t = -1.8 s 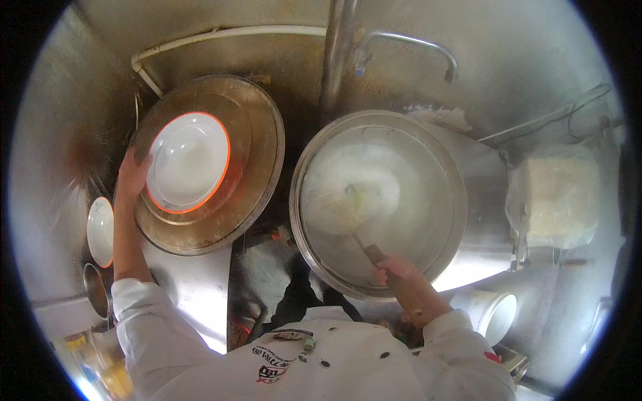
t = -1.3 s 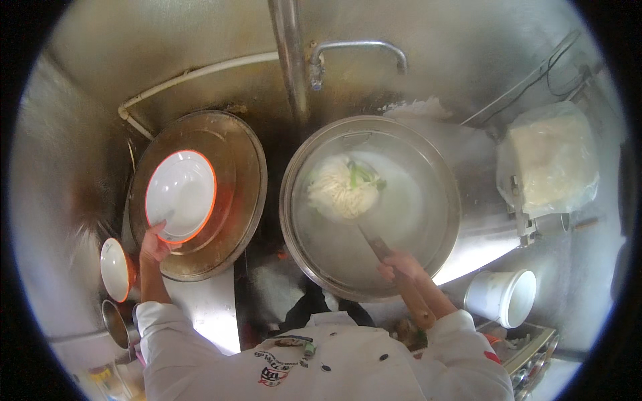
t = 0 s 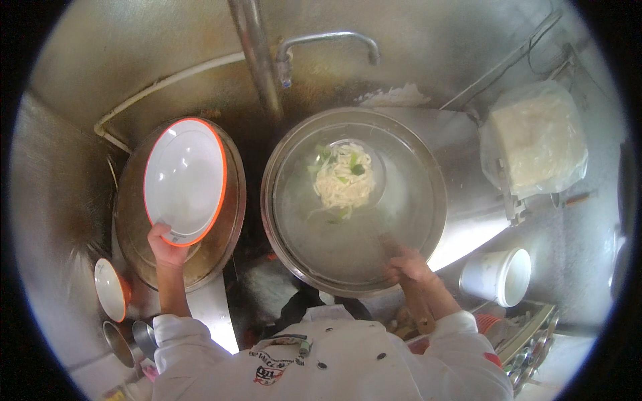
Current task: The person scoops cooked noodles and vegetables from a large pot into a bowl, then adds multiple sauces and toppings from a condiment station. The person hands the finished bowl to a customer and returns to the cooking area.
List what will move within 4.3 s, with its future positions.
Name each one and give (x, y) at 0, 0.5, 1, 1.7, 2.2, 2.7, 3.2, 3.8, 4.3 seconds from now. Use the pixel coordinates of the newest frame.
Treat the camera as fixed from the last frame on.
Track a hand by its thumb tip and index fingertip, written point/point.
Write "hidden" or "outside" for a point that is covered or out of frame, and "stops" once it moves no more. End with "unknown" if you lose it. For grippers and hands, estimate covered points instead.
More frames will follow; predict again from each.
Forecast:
white bowl with orange rim: (186, 181) (190, 201) (202, 187) (231, 178) (241, 176) (274, 174) (317, 190) (352, 187) (291, 226)
mesh strainer with wooden handle: (357, 196) (347, 215) (376, 180) (390, 196) (399, 207) (394, 232) (405, 217) (400, 161) (398, 159)
portion of noodles with greens: (344, 176) (337, 199) (361, 160) (375, 176) (385, 186) (384, 216) (394, 203) (348, 193) (290, 230)
left hand: (166, 228)/(174, 201) (169, 244)/(176, 220) (187, 235)/(193, 207) (212, 221)/(217, 194) (211, 214)/(218, 187) (253, 194)/(245, 169) (311, 203)/(297, 171) (318, 199)/(320, 188) (243, 250)/(254, 233)
right hand: (392, 261)/(390, 257) (386, 257)/(389, 262) (414, 271)/(407, 260) unknown

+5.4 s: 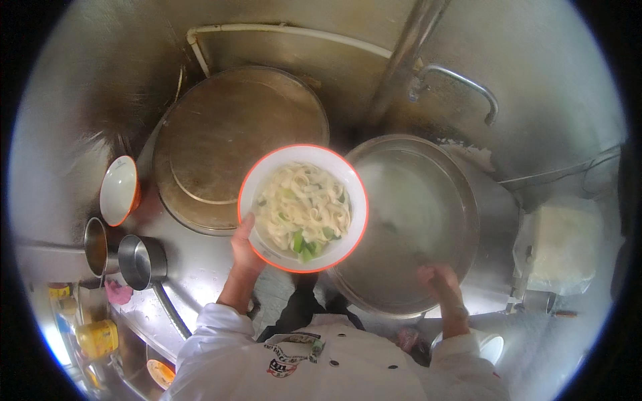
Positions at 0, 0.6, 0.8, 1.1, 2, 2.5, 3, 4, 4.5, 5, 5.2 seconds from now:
white bowl with orange rim: (303, 209) (290, 207) (294, 205) (295, 211) (293, 210) (296, 205) (295, 206) (337, 214) (356, 215) (365, 207) (365, 206)
mesh strainer with wooden handle: (403, 236) (397, 217) (418, 236) (429, 244) (450, 260) (411, 276) (403, 249) (475, 258) (478, 260) (425, 228) (440, 223)
portion of noodles with greens: (303, 211) (291, 208) (296, 207) (298, 211) (294, 212) (298, 206) (298, 208) (339, 217) (357, 217) (364, 209) (365, 209)
left hand: (247, 215)/(270, 201) (235, 214)/(256, 201) (238, 213)/(261, 198) (242, 218)/(263, 202) (238, 218)/(260, 205) (238, 212)/(260, 197) (236, 210)/(261, 197) (289, 225)/(309, 205) (310, 211)/(326, 200) (320, 199)/(337, 191) (319, 200)/(336, 191)
right hand: (429, 268)/(422, 271) (416, 272)/(411, 278) (448, 278)/(437, 281) (426, 245)/(421, 248) (438, 275)/(438, 267) (418, 298)/(414, 300) (394, 273)/(393, 277) (438, 333)/(437, 320) (452, 330)/(453, 318) (418, 336)/(441, 315) (426, 335)/(449, 313)

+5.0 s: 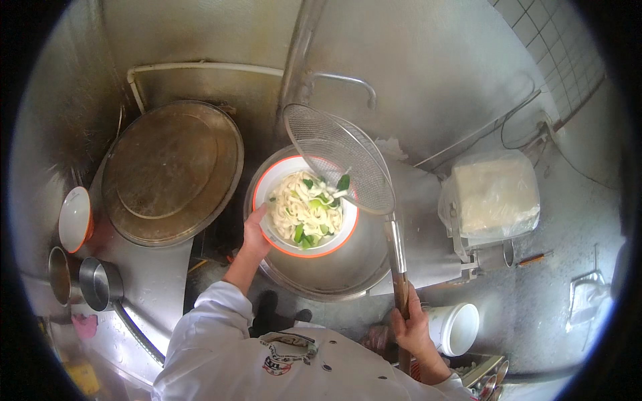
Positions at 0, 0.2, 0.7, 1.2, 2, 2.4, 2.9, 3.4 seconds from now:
white bowl with orange rim: (305, 207) (305, 204) (300, 202) (301, 213) (243, 187) (255, 189) (280, 194) (370, 219)
mesh strainer with wooden handle: (356, 175) (368, 168) (406, 129) (327, 186) (380, 247) (395, 166) (335, 196) hidden
portion of noodles with greens: (305, 209) (305, 207) (300, 205) (303, 213) (245, 190) (256, 192) (281, 198) (367, 226)
left hand: (262, 203)/(276, 198) (261, 203)/(275, 197) (254, 206)/(269, 197) (266, 213)/(274, 202) (200, 196)/(212, 187) (205, 182)/(227, 176) (239, 157)/(261, 167) (305, 131)/(358, 168)
right hand: (397, 312)/(411, 282) (405, 309)/(418, 278) (437, 280)/(432, 253) (394, 284)/(398, 251) (430, 314)/(427, 292) (405, 240)/(411, 217) (359, 310)/(362, 309) (471, 377)/(485, 372)

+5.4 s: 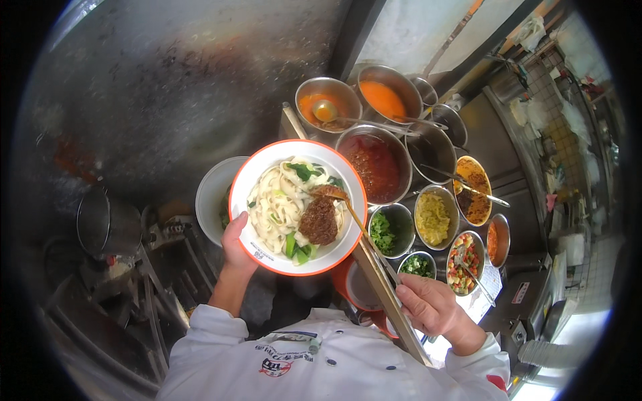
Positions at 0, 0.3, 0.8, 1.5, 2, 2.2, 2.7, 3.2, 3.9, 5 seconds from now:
white bowl with orange rim: (298, 208) (296, 209) (288, 212) (284, 216) (281, 216) (281, 216) (278, 219) (276, 219) (265, 234) (378, 278)
long-handled sauce ladle: (353, 216) (357, 210) (391, 196) (389, 188) (385, 193) (364, 197) (313, 215) (363, 206) (368, 200) (368, 200)
long metal serving spoon: (472, 275) (472, 275) (472, 275) (472, 275) (472, 275) (472, 275) (472, 275) (472, 275) (472, 275) (491, 309)
portion of noodles with greens: (291, 209) (288, 210) (281, 213) (277, 217) (274, 218) (273, 218) (269, 222) (269, 222) (259, 234) (372, 279)
left hand: (242, 213)/(261, 194) (241, 214)/(259, 196) (236, 222)/(251, 200) (233, 225)/(249, 205) (233, 225)/(251, 208) (234, 225)/(251, 208) (232, 228)/(248, 210) (229, 229)/(246, 211) (207, 242)/(233, 222) (333, 283)/(344, 256)
right hand: (401, 303)/(403, 287) (424, 289)/(418, 270) (425, 225)/(419, 215) (452, 204)/(435, 203) (452, 207)/(435, 204) (452, 222)/(431, 216) (368, 282)/(361, 268) (442, 238)/(424, 230) (476, 264)/(479, 265) (463, 305)/(461, 298)

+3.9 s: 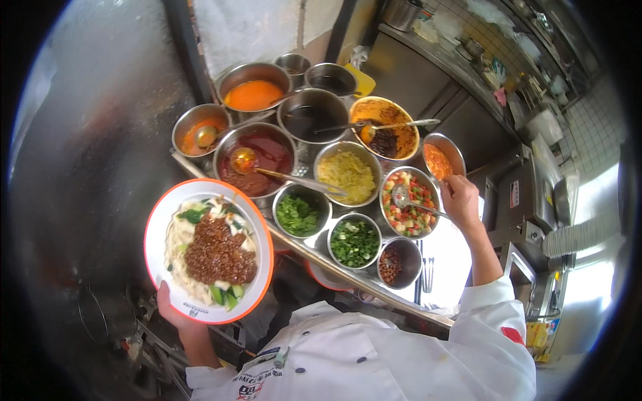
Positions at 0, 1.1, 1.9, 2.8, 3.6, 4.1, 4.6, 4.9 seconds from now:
white bowl with orange rim: (209, 251) (332, 244) (349, 240) (338, 249) (328, 247) (337, 242) stops
long metal serving spoon: (419, 207) (429, 215) (453, 198) (428, 207) (430, 211) (437, 209) (377, 254) (363, 247)
portion of noodles with greens: (204, 253) (326, 248) (344, 243) (333, 252) (324, 250) (332, 246) stops
left hand: (162, 282)/(177, 253) (280, 270)/(286, 238) (297, 259)/(306, 231) (282, 272)/(288, 241) (273, 268)/(280, 239) (284, 263)/(292, 234) stops
right hand: (441, 183)/(444, 183) (447, 231)/(441, 225) (484, 197)/(471, 196) (446, 223)/(445, 215) (461, 215)/(449, 216) (477, 207)/(465, 206) (440, 278)/(427, 269) (425, 282)/(414, 276)

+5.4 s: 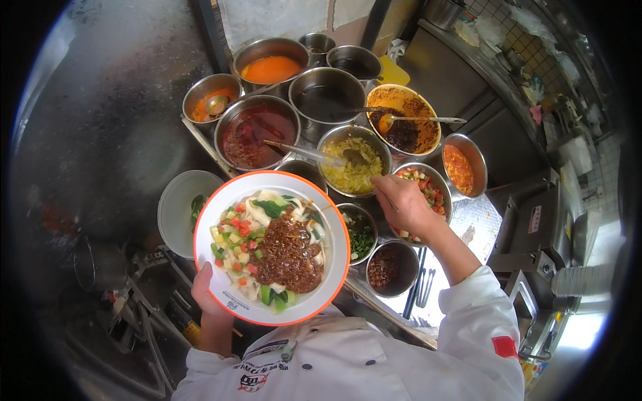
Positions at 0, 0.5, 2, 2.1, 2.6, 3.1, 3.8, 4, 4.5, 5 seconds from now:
white bowl with orange rim: (272, 248) (270, 242) (244, 260) (241, 261) (249, 265) (257, 264) (298, 260) (300, 259) (275, 259) (251, 260)
long metal serving spoon: (373, 178) (375, 167) (397, 219) (381, 237) (376, 249) (384, 235) (339, 245) (340, 244) (423, 260) (394, 287)
portion of noodles with greens: (269, 250) (267, 244) (242, 262) (239, 263) (247, 267) (255, 266) (296, 262) (298, 262) (273, 261) (250, 262)
left hand: (206, 263)/(227, 233) (205, 259)/(225, 230) (188, 286)/(203, 257) (187, 287)/(202, 258) (194, 289)/(209, 262) (202, 289)/(218, 261) (232, 278)/(251, 244) (233, 279)/(253, 244) (207, 279)/(227, 251) (193, 286)/(207, 257)
right hand: (384, 192)/(378, 180) (401, 167)/(390, 166) (424, 271)/(421, 255) (410, 270)/(407, 257) (403, 270)/(397, 260) (425, 246)/(410, 241) (391, 305)/(384, 295) (383, 308)/(378, 302) (445, 324)/(445, 312) (410, 313)/(409, 304)

